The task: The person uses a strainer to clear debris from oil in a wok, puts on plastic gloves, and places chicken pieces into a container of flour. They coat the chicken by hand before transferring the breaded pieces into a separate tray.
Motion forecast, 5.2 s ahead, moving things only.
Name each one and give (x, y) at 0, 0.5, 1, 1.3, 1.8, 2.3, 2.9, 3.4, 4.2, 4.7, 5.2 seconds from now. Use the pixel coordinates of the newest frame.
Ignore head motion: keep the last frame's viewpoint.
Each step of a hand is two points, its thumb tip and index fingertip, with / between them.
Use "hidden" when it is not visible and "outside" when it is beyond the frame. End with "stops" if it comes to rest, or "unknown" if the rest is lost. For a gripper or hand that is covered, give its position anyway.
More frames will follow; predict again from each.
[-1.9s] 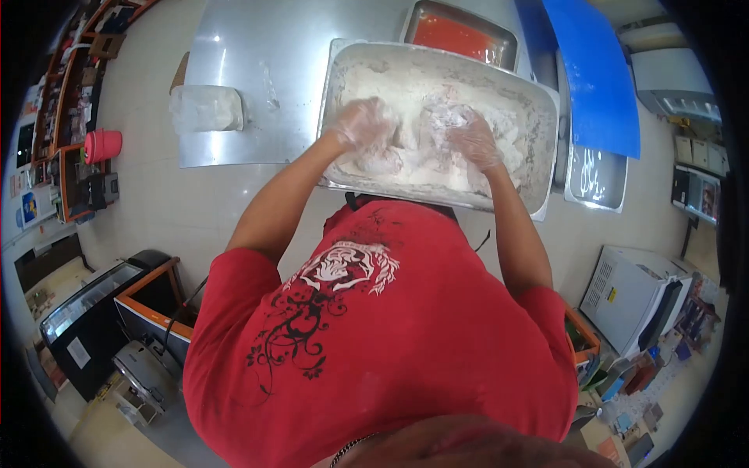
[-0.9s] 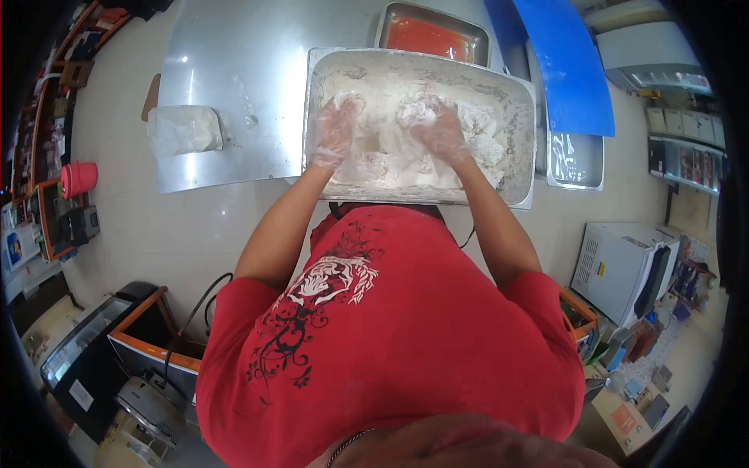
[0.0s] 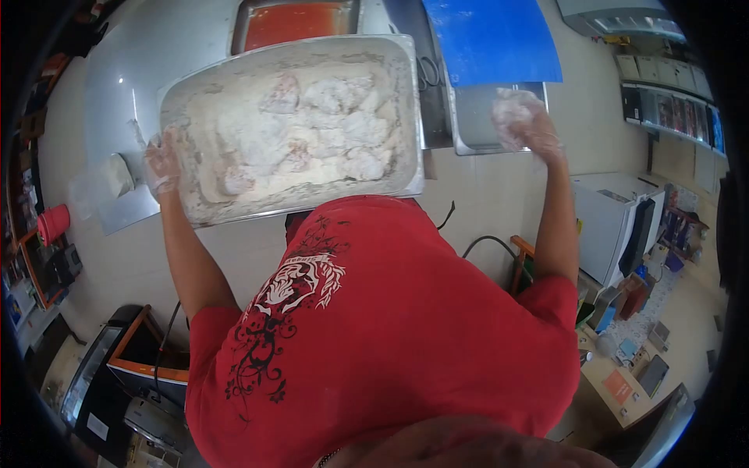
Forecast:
chicken piece: (514, 115) (490, 106) (478, 110) (481, 108) (500, 110) (519, 109) (221, 134) stops
chicken piece: (280, 95) (280, 95) (280, 95) (280, 95) (293, 94) (278, 125) hidden hidden (260, 122) (279, 92) (257, 136)
left hand: (169, 140)/(160, 138) (179, 155)/(171, 159) (177, 158)/(170, 156) (214, 123)/(193, 112) (309, 107)/(293, 80) (254, 131)/(250, 114) (255, 192)/(242, 176) (246, 146)/(230, 142) (261, 159)/(267, 143) (257, 150)/(253, 148) (254, 190)/(248, 181)
right hand: (509, 120)/(511, 101) (483, 118)/(481, 104) (469, 123)/(470, 102) (481, 120)/(478, 97) (510, 126)/(501, 97) (515, 127)/(512, 95) (235, 136)/(219, 115) (275, 130)/(279, 108) (260, 113)/(257, 93) (281, 99)/(268, 95) (246, 160)/(247, 119)

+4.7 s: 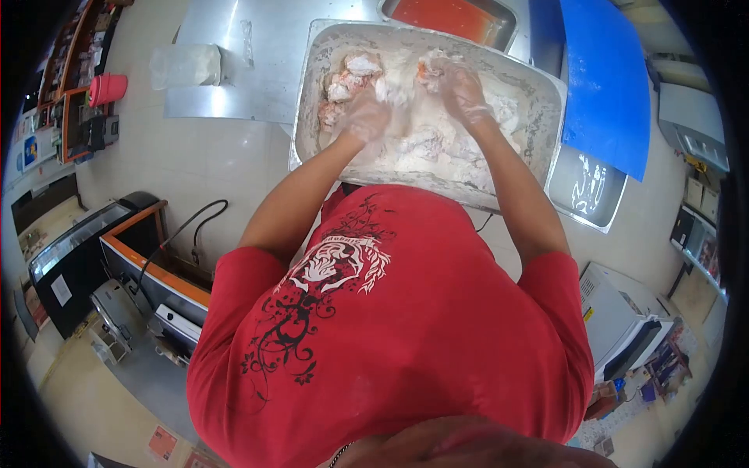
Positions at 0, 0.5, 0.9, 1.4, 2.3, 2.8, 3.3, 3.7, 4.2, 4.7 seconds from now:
chicken piece: (434, 71) (393, 97) (392, 90) (398, 87) (447, 103) (585, 184) (571, 179) (585, 183) (602, 197) (376, 69)
left hand: (388, 110)/(382, 107) (366, 145)/(360, 133) (362, 132)/(354, 115) (388, 101)/(380, 87) (384, 159)/(389, 145) (383, 149)/(373, 135) (387, 147)/(374, 135) (388, 144)/(389, 127) (367, 154)/(368, 138) (370, 156)/(360, 140)
right hand: (438, 80)/(425, 69) (375, 114)/(393, 78) (376, 110)/(384, 86) (394, 106)/(407, 73) (460, 124)/(460, 95) (592, 187)/(595, 167) (577, 180)/(582, 169) (595, 196)/(600, 175) (609, 203)/(612, 178) (407, 110)/(391, 87)

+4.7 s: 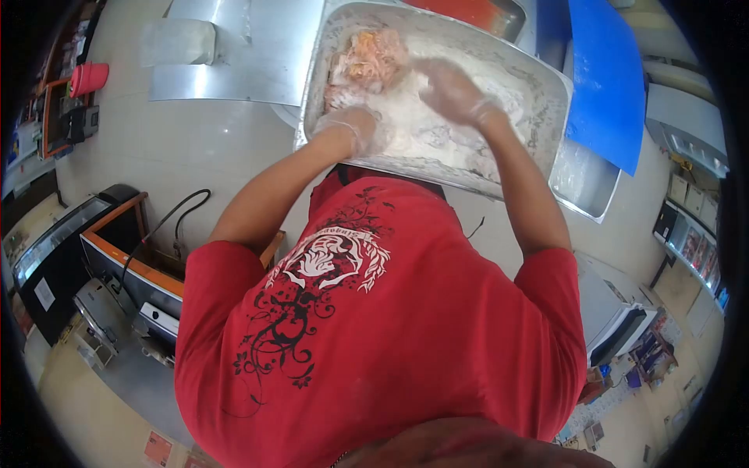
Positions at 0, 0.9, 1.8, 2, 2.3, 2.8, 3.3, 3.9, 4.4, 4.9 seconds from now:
chicken piece: (434, 133) (436, 95) (576, 164) (570, 164) (569, 174) (586, 180) (607, 188) (400, 61) hidden hidden
left hand: (381, 140)/(369, 123) (400, 94)/(409, 85) (465, 153)/(451, 135) (474, 147)/(462, 125) (487, 150)/(474, 123) (479, 148)/(461, 122) (457, 161)/(449, 157) (386, 143)/(366, 135) (378, 81)/(369, 78) (405, 46)/(392, 47)
right hand: (427, 94)/(410, 69) (437, 101)/(451, 83) (571, 164)/(570, 158) (573, 161)/(572, 156) (579, 181)/(579, 170) (599, 183)/(599, 171) (610, 171)/(610, 180) (414, 104)/(424, 87) (406, 82)/(407, 77) (420, 41)/(417, 50)

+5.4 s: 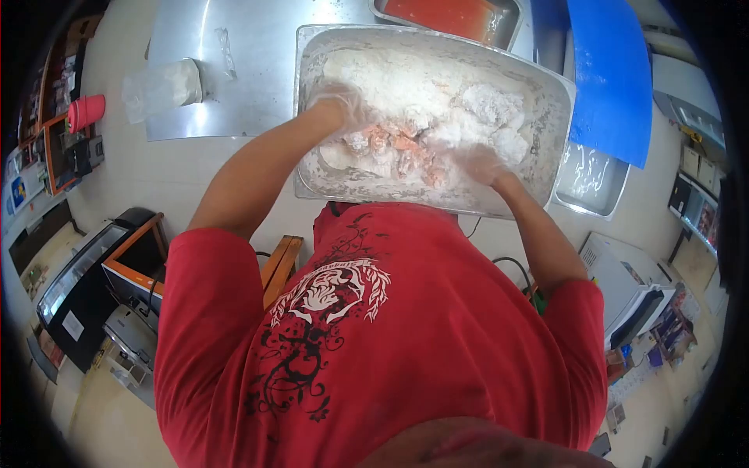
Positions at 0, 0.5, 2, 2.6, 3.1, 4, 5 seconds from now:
left hand: (368, 111)/(348, 111) (434, 109)/(436, 109) (385, 86)/(375, 83) (379, 91)/(378, 89) (430, 136)/(424, 135) (392, 117)/(393, 93) (399, 142)/(402, 125)
right hand: (451, 153)/(457, 155) (450, 141)/(461, 142) (495, 87)/(489, 87) (498, 119)/(491, 116) (454, 141)/(457, 150) (506, 127)/(504, 119) (456, 131)/(448, 139)

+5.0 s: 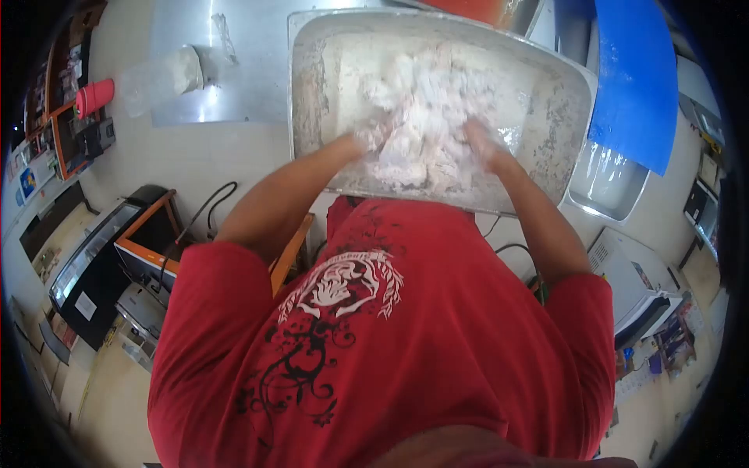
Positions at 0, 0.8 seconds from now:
left hand: (403, 130)/(408, 111) (418, 51)/(404, 61)
right hand: (465, 121)/(457, 128) (466, 74)/(467, 65)

